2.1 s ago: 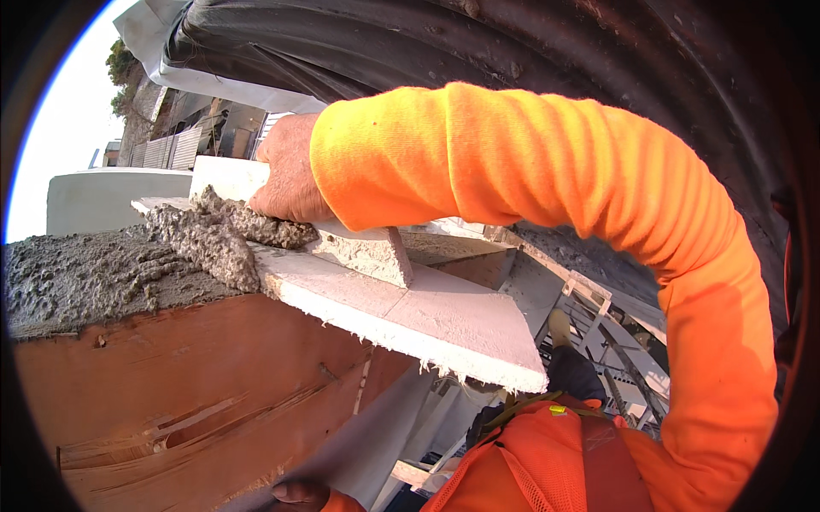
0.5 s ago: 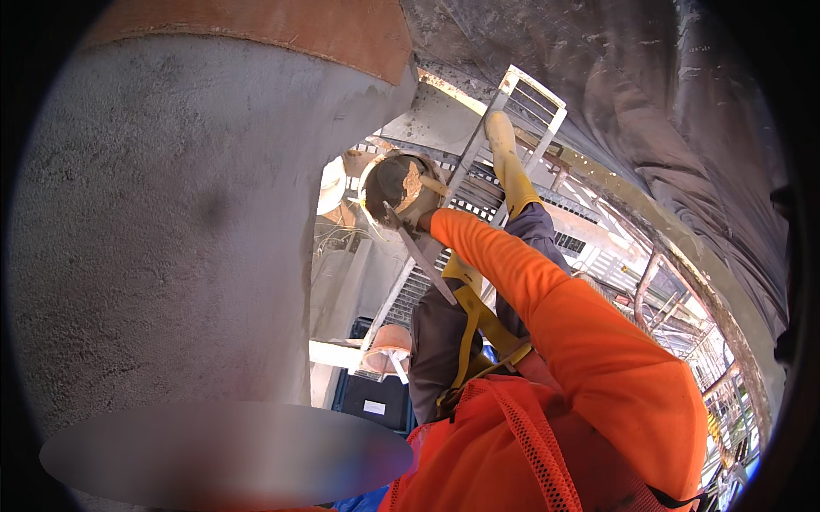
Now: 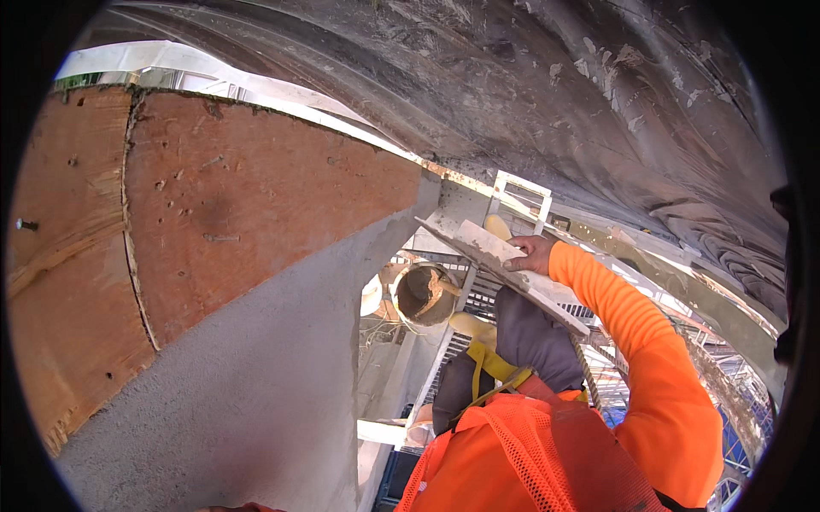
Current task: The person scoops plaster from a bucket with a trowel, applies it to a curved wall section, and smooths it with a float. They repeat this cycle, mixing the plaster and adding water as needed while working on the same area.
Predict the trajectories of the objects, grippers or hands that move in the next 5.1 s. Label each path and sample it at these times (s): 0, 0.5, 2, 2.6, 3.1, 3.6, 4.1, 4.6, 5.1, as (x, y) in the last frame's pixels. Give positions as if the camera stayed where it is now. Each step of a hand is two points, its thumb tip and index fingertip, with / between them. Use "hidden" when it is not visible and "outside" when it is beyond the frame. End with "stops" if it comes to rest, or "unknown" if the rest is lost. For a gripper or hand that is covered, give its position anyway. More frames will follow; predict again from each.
wooden plastering float: (502, 266) (353, 132) (58, 157) hidden hidden hidden hidden hidden hidden
right hand: (502, 268)/(497, 254) (386, 124)/(371, 88) unknown

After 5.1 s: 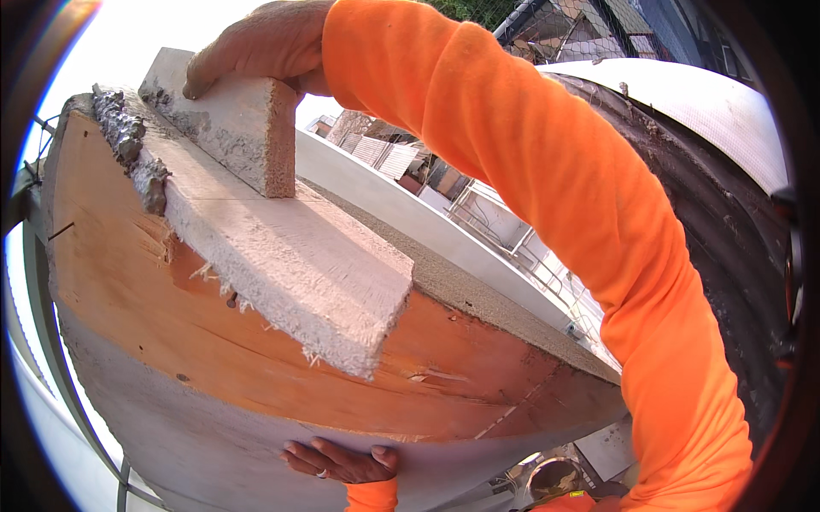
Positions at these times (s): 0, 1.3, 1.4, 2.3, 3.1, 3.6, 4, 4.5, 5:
wooden plastering float: (243, 198) (591, 362) (586, 360) (262, 99) (609, 383) (653, 455) (614, 466) (567, 484) (502, 501)
right hand: (198, 92)/(215, 93) (597, 354)/(596, 334) (595, 353)/(593, 333) (196, 109)/(215, 104) (615, 379)/(617, 362) (657, 448)/(667, 432) (623, 478)/(628, 455) (552, 497)/(547, 490) outside/(560, 501)

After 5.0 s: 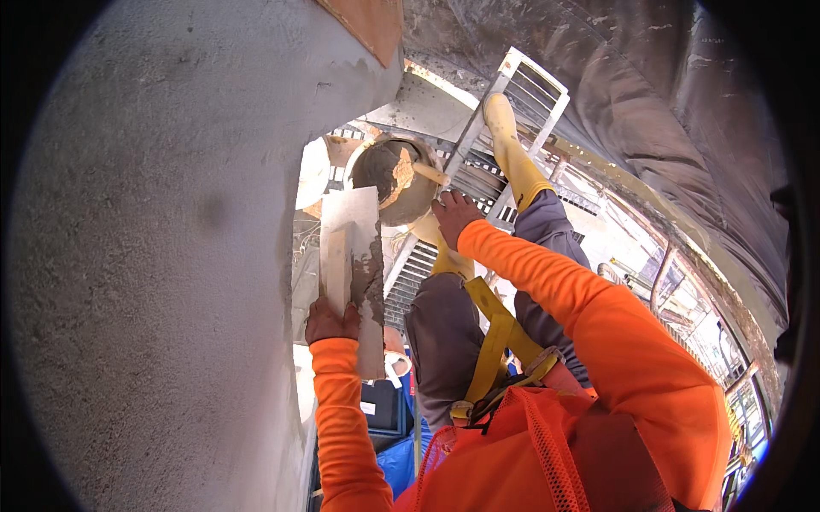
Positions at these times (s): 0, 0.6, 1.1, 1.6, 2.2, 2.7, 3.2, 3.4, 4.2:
wooden plastering float: (351, 275) (370, 273) (376, 275) (371, 278) (377, 289) (383, 278) (388, 281) (392, 279) (379, 277)
metal trowel with wooden handle: (415, 168) (430, 180) (441, 258) (434, 276) (425, 232) (448, 254) (443, 267) (431, 254) (436, 254)
left hand: (352, 306)/(329, 305) (362, 282)/(351, 290) (367, 278)/(351, 283) (356, 280)/(361, 287) (367, 290)/(362, 298) (376, 289)/(361, 296) (379, 291)/(367, 296) (380, 296)/(369, 296) (365, 295)/(372, 295)
right hand: (444, 224)/(433, 201) (471, 213)/(468, 190) (502, 259)/(471, 244) (490, 293)/(469, 268) (482, 250)/(462, 229) (480, 243)/(458, 237) (497, 245)/(476, 233) (485, 244)/(471, 232) (485, 273)/(479, 254)

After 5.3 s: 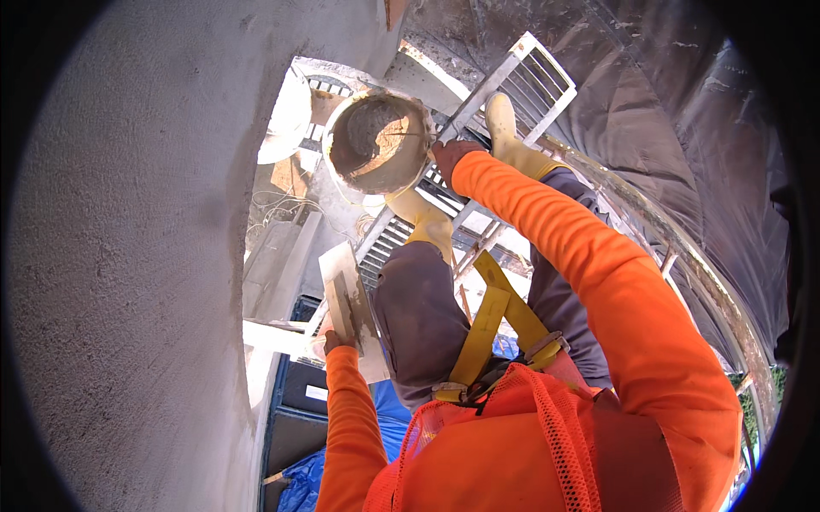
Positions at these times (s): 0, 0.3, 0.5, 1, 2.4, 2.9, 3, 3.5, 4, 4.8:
wooden plastering float: (351, 311) (346, 273) (334, 258) (341, 262) hidden hidden hidden hidden hidden hidden
metal trowel with wooden handle: (416, 138) (381, 121) (400, 151) (385, 130) (395, 109) (386, 109) stops
white plastic water scoop: hidden hidden (280, 114) (280, 114) (282, 113) (299, 133) (304, 131) (307, 132) (309, 131) (294, 124)
left hand: (352, 335)/(338, 335) (363, 320)/(350, 320) (374, 299)/(362, 302) (376, 277)/(369, 283) (272, 129)/(268, 128) (293, 159)/(293, 152) (298, 158)/(298, 151) (312, 160)/(311, 152) (320, 158)/(317, 148) (282, 149)/(279, 145)
right hand: (445, 161)/(444, 152) (406, 142)/(399, 124) (428, 154)/(419, 142) (421, 127)/(400, 116) (440, 99)/(431, 84) (429, 94)/(419, 81) (429, 95)/(420, 81) (429, 95)/(418, 82) stops

